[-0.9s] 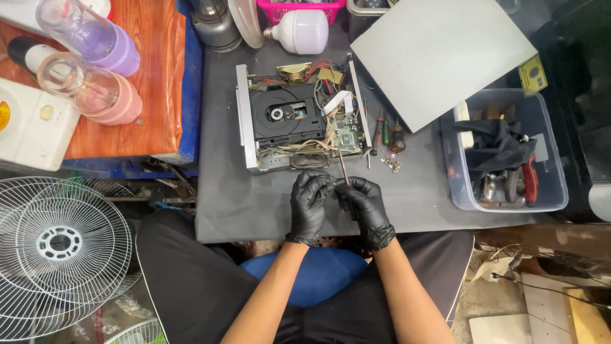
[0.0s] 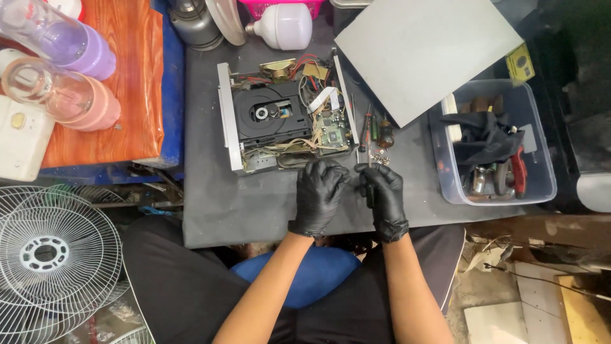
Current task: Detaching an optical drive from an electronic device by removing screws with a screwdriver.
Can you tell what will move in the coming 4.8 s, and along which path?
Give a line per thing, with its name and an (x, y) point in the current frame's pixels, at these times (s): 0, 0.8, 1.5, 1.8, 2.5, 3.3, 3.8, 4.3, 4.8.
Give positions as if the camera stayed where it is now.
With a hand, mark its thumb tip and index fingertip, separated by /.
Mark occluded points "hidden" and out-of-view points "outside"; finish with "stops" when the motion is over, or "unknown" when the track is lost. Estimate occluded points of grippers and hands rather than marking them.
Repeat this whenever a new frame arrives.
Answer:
screwdriver with dark green handle: (369, 169) (402, 155) stops
left hand: (346, 178)/(340, 176) (375, 168)/(373, 161) (376, 164)/(373, 152) (376, 163)/(371, 159) (379, 161)/(378, 144) (378, 153)/(376, 140) (376, 164)/(372, 161) stops
right hand: (363, 168)/(359, 169) (395, 154)/(394, 158) stops

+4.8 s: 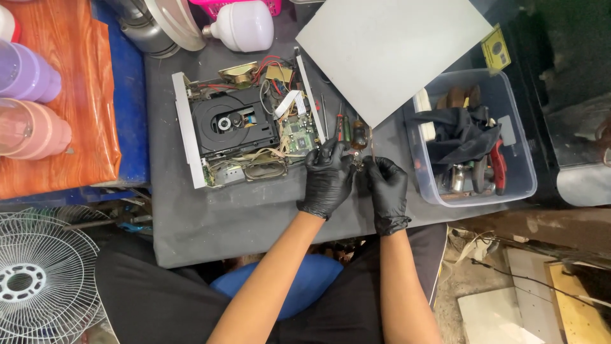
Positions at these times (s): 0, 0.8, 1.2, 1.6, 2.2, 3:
screwdriver with dark green handle: (373, 159) (373, 159) (374, 164) (310, 193) (264, 212) (269, 214)
left hand: (352, 169)/(347, 168) (351, 166)/(349, 153) (334, 171)/(330, 173) (290, 198)/(284, 196) (239, 215)/(233, 215) (240, 226)/(240, 211)
right hand: (365, 158)/(365, 165) (366, 158)/(365, 165) (362, 163)/(363, 161) (295, 195)/(295, 191) (249, 211)/(249, 201) (256, 221)/(257, 202)

